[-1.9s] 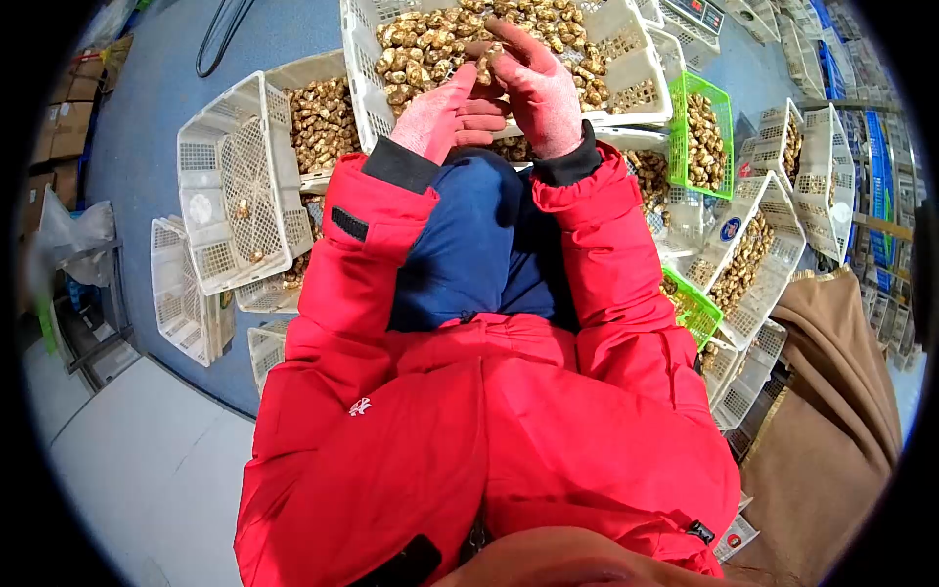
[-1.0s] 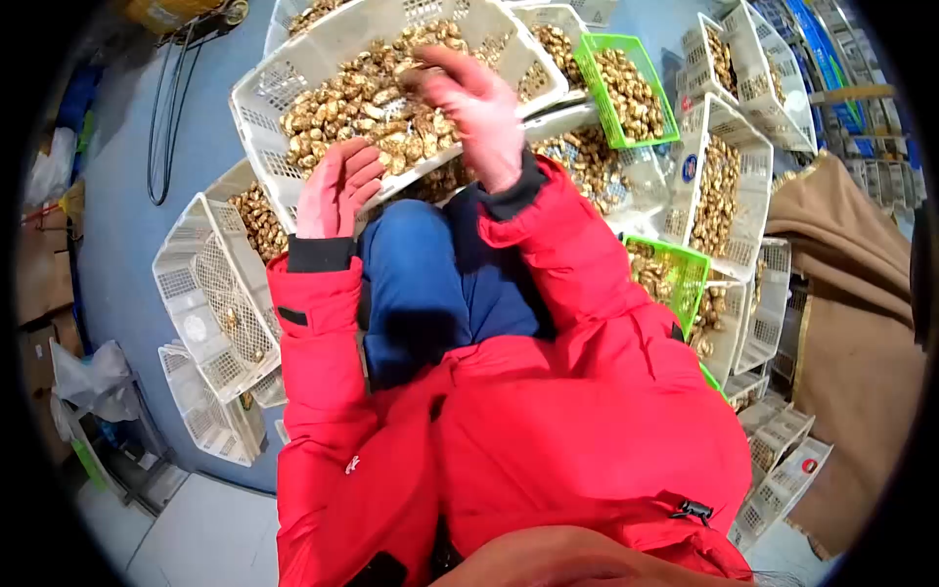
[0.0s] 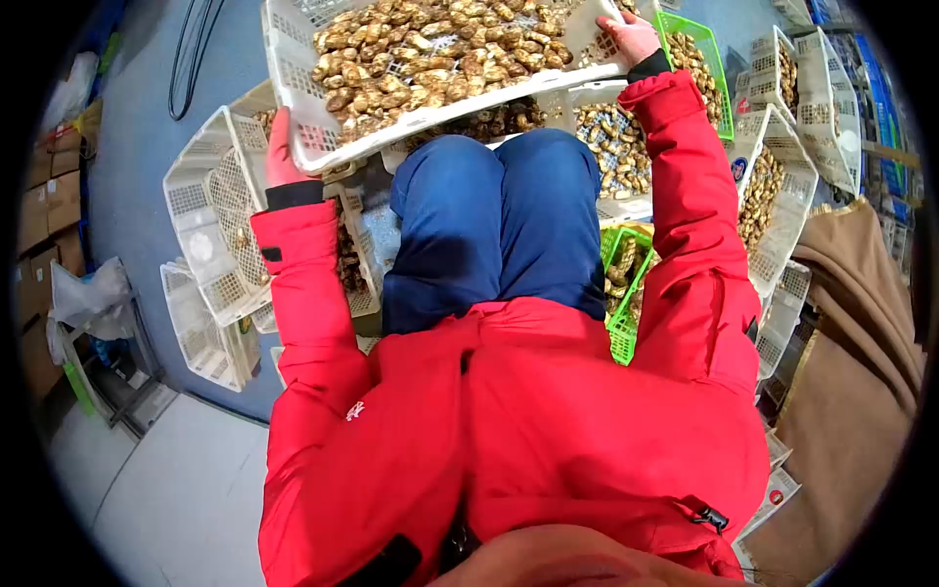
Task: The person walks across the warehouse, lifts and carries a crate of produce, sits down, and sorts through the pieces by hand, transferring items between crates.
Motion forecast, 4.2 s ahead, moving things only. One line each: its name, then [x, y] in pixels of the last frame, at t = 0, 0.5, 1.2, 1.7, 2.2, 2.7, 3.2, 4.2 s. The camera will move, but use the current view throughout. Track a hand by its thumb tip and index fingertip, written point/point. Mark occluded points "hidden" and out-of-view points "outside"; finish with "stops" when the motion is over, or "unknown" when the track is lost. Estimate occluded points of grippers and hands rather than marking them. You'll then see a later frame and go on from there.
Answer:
large white plastic crate of mushrooms: [440, 56] [305, 68] [465, 19] [460, 29] [461, 46] [455, 37] stops
brown and cream mushroom: hidden hidden hidden hidden hidden [390, 4] [373, 18] [338, 53]
left hand: [274, 115]/[294, 97] [109, 205]/[108, 173] [331, 76]/[320, 64] [323, 81]/[317, 69] [330, 113]/[324, 100] [355, 54]/[358, 46] [337, 60]/[365, 55] [318, 61]/[329, 42]
right hand: [596, 17]/[603, 13] [519, 21]/[519, 13] [624, 20]/[628, 17] [609, 24]/[611, 28] outside [384, 5]/[389, 5] [413, 4]/outside outside

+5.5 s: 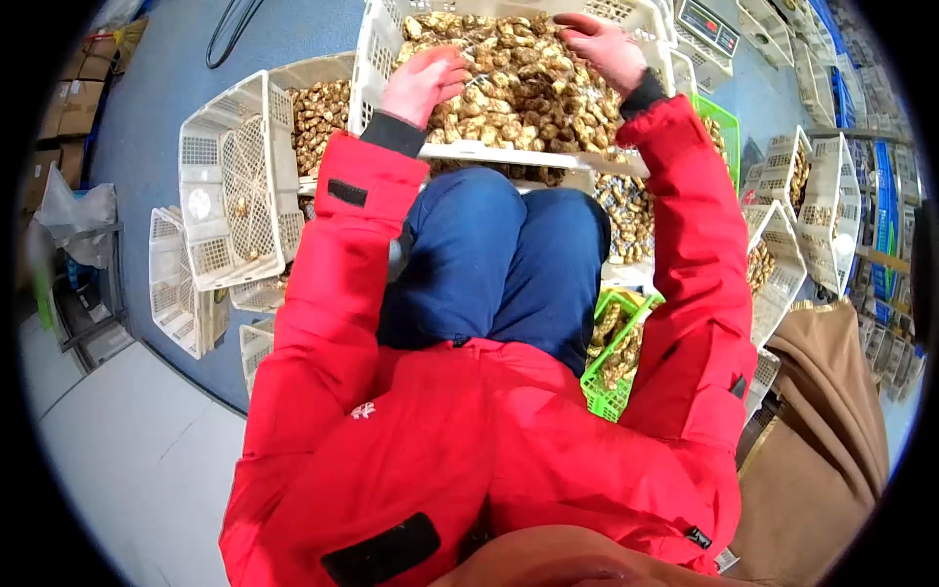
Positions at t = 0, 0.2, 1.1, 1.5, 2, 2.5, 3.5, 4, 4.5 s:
handful of mushrooms: hidden hidden [398, 72] [411, 69] [410, 65] [362, 74] hidden hidden hidden
left hand: [448, 61]/[459, 55] [409, 67]/[424, 61] [405, 61]/[416, 50] [403, 56]/[415, 42] [414, 69]/[419, 48] [373, 83]/[369, 55] [641, 178]/[635, 138] [439, 70]/[456, 71] [424, 60]/[434, 59]
right hand: [564, 39]/[556, 21] [506, 35]/[501, 21] [469, 28]/[467, 24] [505, 64]/[491, 48] [512, 25]/[494, 22] [464, 46]/[446, 30] [692, 152]/[690, 132] [492, 66]/[484, 60] [474, 31]/[473, 22]

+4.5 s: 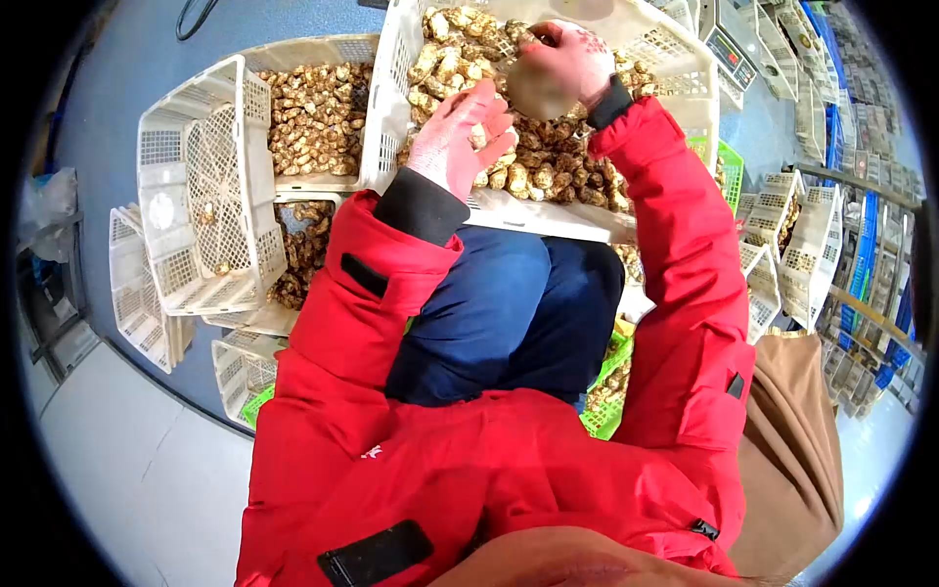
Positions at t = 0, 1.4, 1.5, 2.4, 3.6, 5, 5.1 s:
handful of mushrooms: [481, 135] [482, 121] [475, 113] hidden hidden hidden hidden
brown and cream mushroom: hidden [532, 52] [547, 81] hidden hidden hidden hidden
handful of mushrooms: hidden hidden hidden hidden [453, 117] [681, 257] [702, 296]
brown and cream mushroom: hidden hidden hidden hidden hidden [744, 246] [720, 276]
left hand: [478, 95]/[484, 89] [478, 100]/[472, 80] [463, 95]/[463, 75] [675, 234]/[684, 209] [437, 92]/[447, 84] [681, 254]/[691, 230] [712, 276]/[713, 270]
right hand: [525, 50]/[521, 35] [552, 59]/[533, 40] [579, 85]/[551, 72] [737, 201]/[730, 175] [497, 62]/[476, 29] [755, 255]/[751, 209] [726, 275]/[724, 246]

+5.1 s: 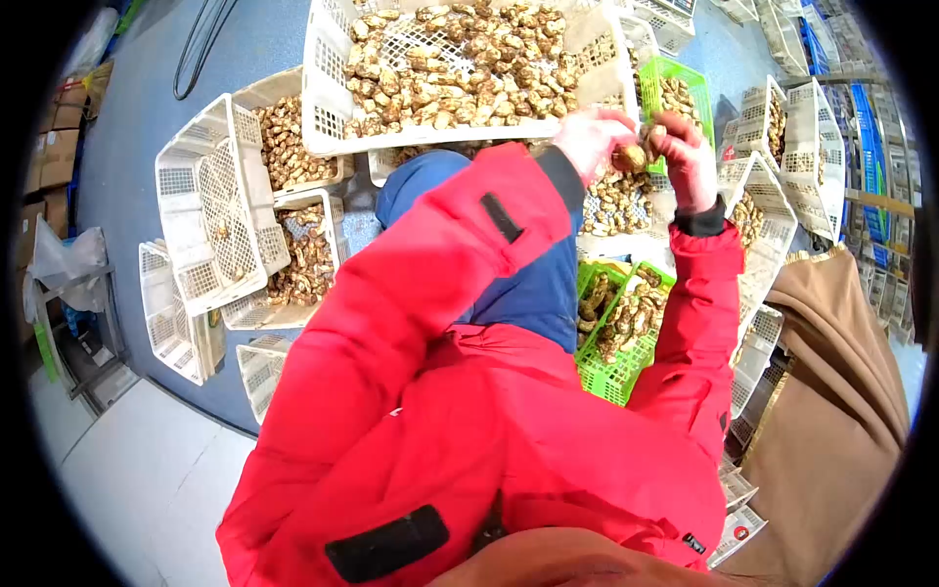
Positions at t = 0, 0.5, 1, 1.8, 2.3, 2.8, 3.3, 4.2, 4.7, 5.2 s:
brown and cream mushroom: hidden hidden [416, 27] [664, 187] hidden hidden hidden hidden hidden hidden
brown and cream mushroom: hidden hidden hidden hidden hidden [381, 75] [361, 70] stops
brown and cream mushroom: hidden hidden hidden hidden hidden hidden [428, 39] [400, 42] [371, 63] [373, 62]
left hand: [626, 129]/[629, 126] [564, 88]/[581, 93] [326, 73]/[351, 59] [320, 73]/[342, 56] [325, 70]/[348, 56] [357, 65]/[383, 60] [341, 63]/[363, 51] [337, 61]/[362, 52] [350, 65]/[373, 51] [332, 53]/[368, 44]
right hand: [656, 134]/[648, 112] [590, 25]/[576, 14] [418, 25]/[410, 18] [670, 188]/[671, 166] [497, 34]/[487, 16] [417, 58]/[406, 49] [441, 31]/[424, 28] [403, 38]/[392, 32] [387, 38]/[374, 38] [395, 34]/[383, 29]

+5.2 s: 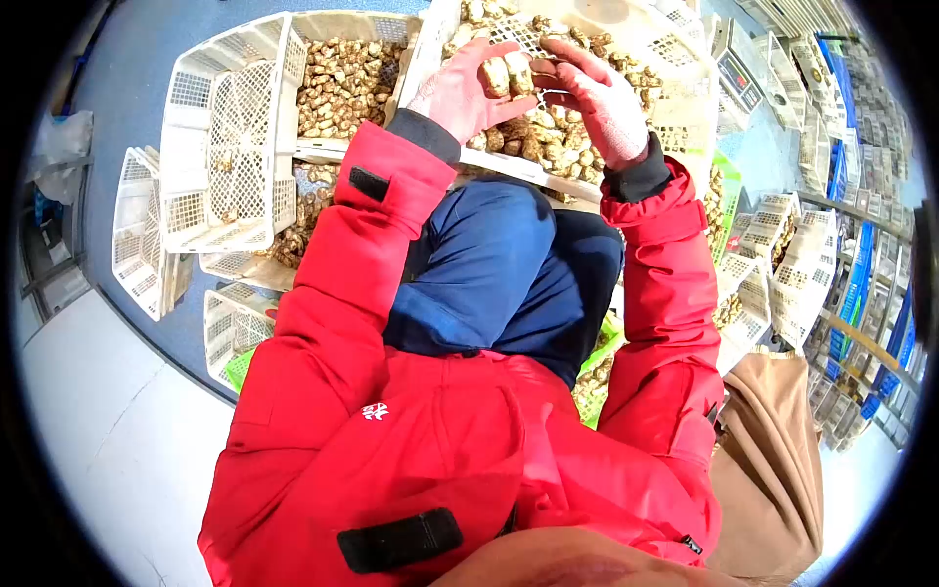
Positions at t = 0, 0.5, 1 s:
brown and cream mushroom: [494, 78] [362, 80] [468, 98]
brown and cream mushroom: [519, 73] [379, 63] [491, 83]
left hand: [482, 41]/[518, 49] [353, 57]/[376, 37] [481, 96]/[484, 50]
right hand: [571, 67]/[549, 46] [591, 61]/[572, 49] [497, 105]/[503, 50]

